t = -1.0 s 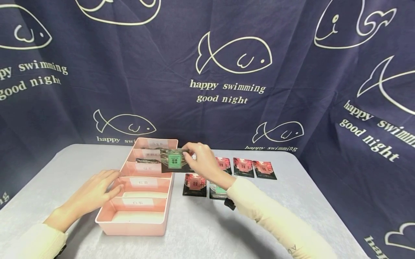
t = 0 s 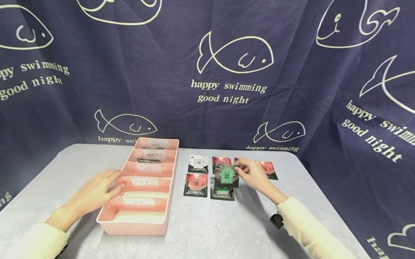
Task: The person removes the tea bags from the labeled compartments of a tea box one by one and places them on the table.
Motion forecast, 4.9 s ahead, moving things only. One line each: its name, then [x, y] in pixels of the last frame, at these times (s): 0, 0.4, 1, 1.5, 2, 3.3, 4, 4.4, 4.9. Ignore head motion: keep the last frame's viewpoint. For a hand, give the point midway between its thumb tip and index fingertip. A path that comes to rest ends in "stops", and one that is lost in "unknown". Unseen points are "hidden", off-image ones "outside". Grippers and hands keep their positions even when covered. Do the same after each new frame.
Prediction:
green-label tea bag: [226, 176] [242, 179] [250, 185] [249, 187] stops
right hand: [238, 169] [254, 172] [262, 178] [261, 180] [259, 178] [247, 174] [216, 171] [200, 168] [184, 163]

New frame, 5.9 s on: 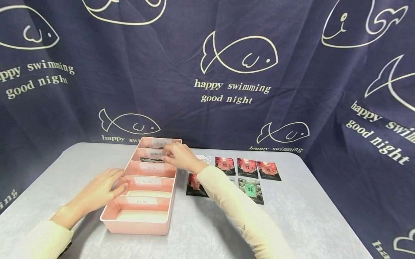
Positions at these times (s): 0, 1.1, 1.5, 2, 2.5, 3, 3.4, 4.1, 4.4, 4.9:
green-label tea bag: hidden hidden hidden [152, 159] [153, 158] [154, 156] [159, 154] [168, 147] [178, 150] [204, 157]
right hand: [165, 157] [163, 157] [161, 158] [164, 157] [165, 158] [168, 154] [171, 149] [179, 141] [190, 144] [216, 151]

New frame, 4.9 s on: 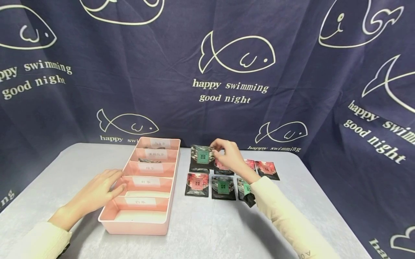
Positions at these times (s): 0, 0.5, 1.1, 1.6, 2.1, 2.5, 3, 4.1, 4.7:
green-label tea bag: [202, 157] [226, 168] [254, 176] [272, 184] [279, 191] [278, 192] [276, 192] stops
right hand: [215, 150] [240, 162] [270, 172] [287, 178] [293, 185] [291, 185] [286, 184] [276, 178] [251, 179]

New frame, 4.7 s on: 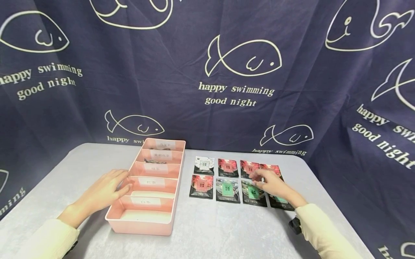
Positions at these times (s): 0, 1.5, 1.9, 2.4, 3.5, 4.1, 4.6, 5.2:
green-label tea bag: [155, 161] [155, 161] [155, 161] [155, 161] [156, 162] [157, 160] [161, 156] [166, 151]
right hand: [256, 181] [198, 165] [184, 161] [172, 163] [167, 165] [168, 160] [173, 153] [178, 145]

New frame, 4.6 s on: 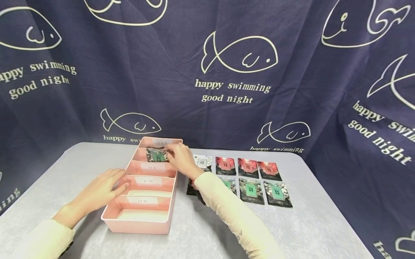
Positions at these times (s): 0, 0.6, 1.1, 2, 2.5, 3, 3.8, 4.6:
green-label tea bag: [157, 155] [161, 149] [176, 151] [198, 179] [197, 196] [193, 210] [195, 213] [195, 214]
right hand: [169, 152] [174, 144] [188, 145] [211, 171] [210, 189] [208, 201] [208, 200] [205, 193]

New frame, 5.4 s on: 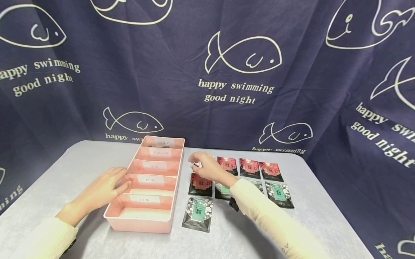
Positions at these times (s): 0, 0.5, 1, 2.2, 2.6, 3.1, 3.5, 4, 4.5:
yellow-label tea bag: [159, 147] [159, 147] [159, 147] [159, 147] [159, 146] [160, 145] [164, 143] [166, 139] [175, 144]
right hand: [194, 164] [184, 154] [175, 148] [170, 149] [170, 149] [171, 146] [176, 140] [180, 132] [188, 136]

